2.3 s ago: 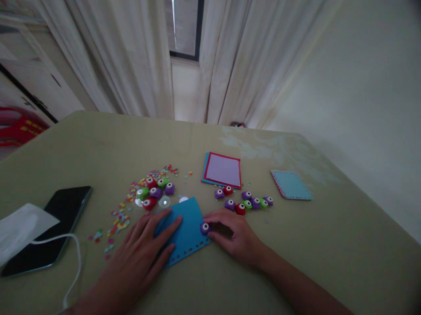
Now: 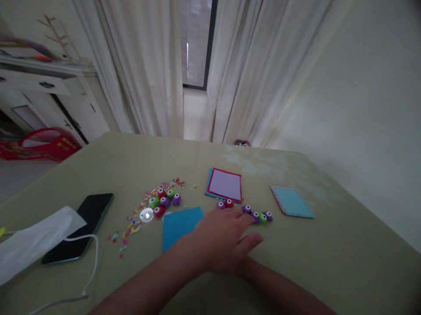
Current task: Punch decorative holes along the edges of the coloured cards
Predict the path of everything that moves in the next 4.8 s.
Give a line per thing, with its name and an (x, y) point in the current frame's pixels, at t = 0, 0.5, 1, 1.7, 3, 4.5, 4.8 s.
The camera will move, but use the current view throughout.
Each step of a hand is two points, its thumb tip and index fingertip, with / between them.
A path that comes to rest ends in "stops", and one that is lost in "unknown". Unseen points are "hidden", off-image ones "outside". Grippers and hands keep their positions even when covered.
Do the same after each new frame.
blue card: (182, 227) (182, 227) (182, 227) (186, 235) (180, 243) stops
red craft punch: (159, 211) (159, 211) (159, 211) (159, 211) (208, 238) (199, 246) (199, 246)
left hand: (261, 239)/(250, 229) (246, 234)/(230, 239) (244, 229)/(240, 222) (177, 256)/(185, 232) (177, 266)/(183, 235) stops

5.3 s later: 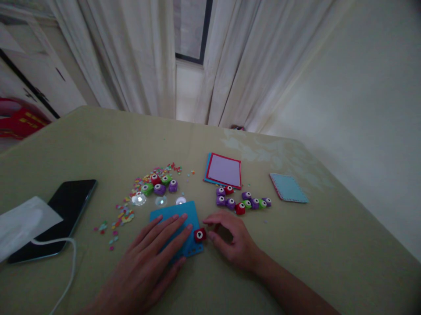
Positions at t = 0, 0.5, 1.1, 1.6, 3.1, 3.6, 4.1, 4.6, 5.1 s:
blue card: (179, 231) (176, 227) (176, 227) (177, 228) (173, 239) stops
red craft punch: (200, 235) (200, 233) (200, 232) (201, 237) (226, 208) stops
purple craft punch: (173, 186) (173, 186) (173, 186) (173, 186) (199, 230) (198, 233) (198, 233) (195, 233) (191, 235)
left hand: (178, 254)/(193, 228) (185, 257)/(201, 235) (170, 249)/(201, 232) (176, 250)/(196, 233) (179, 258)/(183, 224) stops
right hand: (209, 234)/(203, 224) (210, 247)/(196, 236) (206, 245)/(195, 239) (203, 239)/(197, 231) (199, 239)/(197, 224) (200, 241)/(196, 228) (200, 241)/(196, 229) (197, 239)/(194, 228) (195, 240)/(189, 230)

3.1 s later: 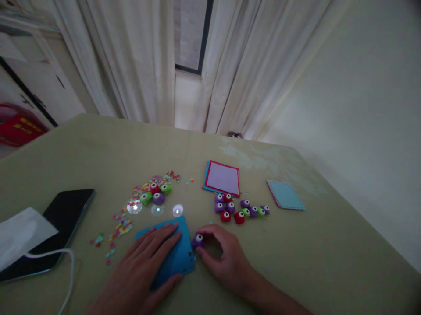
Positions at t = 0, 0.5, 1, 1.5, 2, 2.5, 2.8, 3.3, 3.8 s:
purple craft punch: (198, 241) (197, 244) (197, 244) (194, 244) (190, 246) (189, 248) (190, 248) (191, 246) (192, 244)
left hand: (177, 271)/(182, 234) (177, 271)/(183, 236) (177, 271)/(183, 236) (177, 272)/(184, 235) (179, 273)/(185, 235) (179, 273)/(186, 235) (179, 272)/(185, 234) (174, 267)/(194, 245) (161, 260)/(192, 244)
right hand: (198, 250)/(196, 234) (199, 253)/(194, 239) (199, 252)/(195, 239) (196, 250)/(193, 238) (194, 251)/(188, 240) (194, 253)/(187, 243) (195, 253)/(188, 240) (199, 258)/(187, 244) (198, 258)/(187, 250)

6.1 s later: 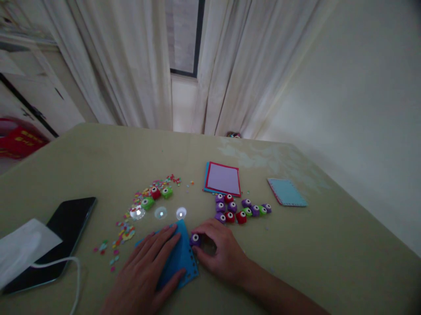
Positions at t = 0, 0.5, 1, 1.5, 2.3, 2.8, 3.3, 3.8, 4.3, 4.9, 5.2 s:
purple craft punch: (195, 239) (190, 244) (190, 246) (191, 245) (187, 245) (187, 246) (186, 244) (187, 245) (188, 241) (185, 250) hidden
left hand: (181, 268)/(182, 236) (181, 267)/(182, 235) (181, 267)/(182, 235) (178, 267)/(189, 239) (178, 266)/(186, 233) (176, 266)/(188, 236) (178, 267)/(187, 236) (176, 267)/(189, 241) (162, 259)/(188, 243) (173, 261)/(180, 242) (178, 262)/(183, 236)
right hand: (195, 249)/(190, 236) (193, 250)/(185, 236) (194, 252)/(185, 243) (198, 253)/(188, 235) (196, 250)/(185, 236) (197, 250)/(186, 235) (194, 251)/(184, 237) (194, 254)/(183, 240) (190, 257)/(182, 250) (187, 254)/(182, 244) (198, 221)/(193, 216)

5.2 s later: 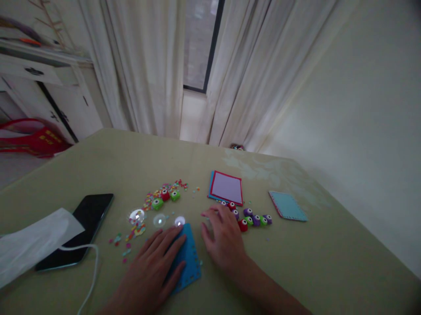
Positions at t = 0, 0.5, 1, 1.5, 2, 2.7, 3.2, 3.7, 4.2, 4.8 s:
blue card: (180, 258) (181, 257) (180, 255) (176, 250) stops
green craft punch: (175, 196) (185, 203) (213, 223) (196, 234) (195, 232) (189, 234) stops
left hand: (182, 261)/(188, 236) (186, 271)/(191, 235) (186, 270)/(190, 234) (183, 261)/(186, 228) (184, 265)/(186, 229) (186, 270)/(188, 230) (186, 270)/(187, 230) (186, 270)/(187, 231) (182, 259)/(186, 228) (183, 261)/(186, 229)
right hand: (203, 223)/(199, 218) (189, 204)/(184, 202) (216, 225)/(213, 222) (196, 232)/(192, 230) (192, 236)/(191, 228) (193, 238)/(184, 229) (194, 241)/(185, 230) (194, 241)/(185, 231) (199, 235)/(192, 225) (198, 239)/(190, 227)

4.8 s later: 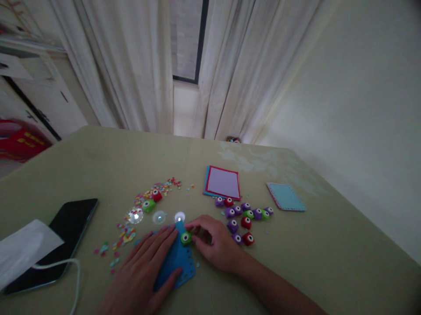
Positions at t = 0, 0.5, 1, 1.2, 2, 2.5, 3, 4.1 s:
green craft punch: (186, 238) (186, 238) (188, 237) (186, 237) (188, 236) (189, 236) hidden (201, 222)
left hand: (178, 265)/(179, 232) (177, 265)/(180, 232) (176, 265)/(184, 235) (175, 263)/(180, 232) (179, 270)/(185, 238) (173, 261)/(185, 237) (170, 253)/(187, 236) (177, 261)/(178, 230)
right hand: (194, 241)/(184, 229) (190, 245)/(183, 231) (196, 240)/(185, 225) (193, 245)/(184, 228) (190, 253)/(178, 237) (189, 252)/(177, 239) (191, 244)/(178, 237) (198, 227)/(201, 217)

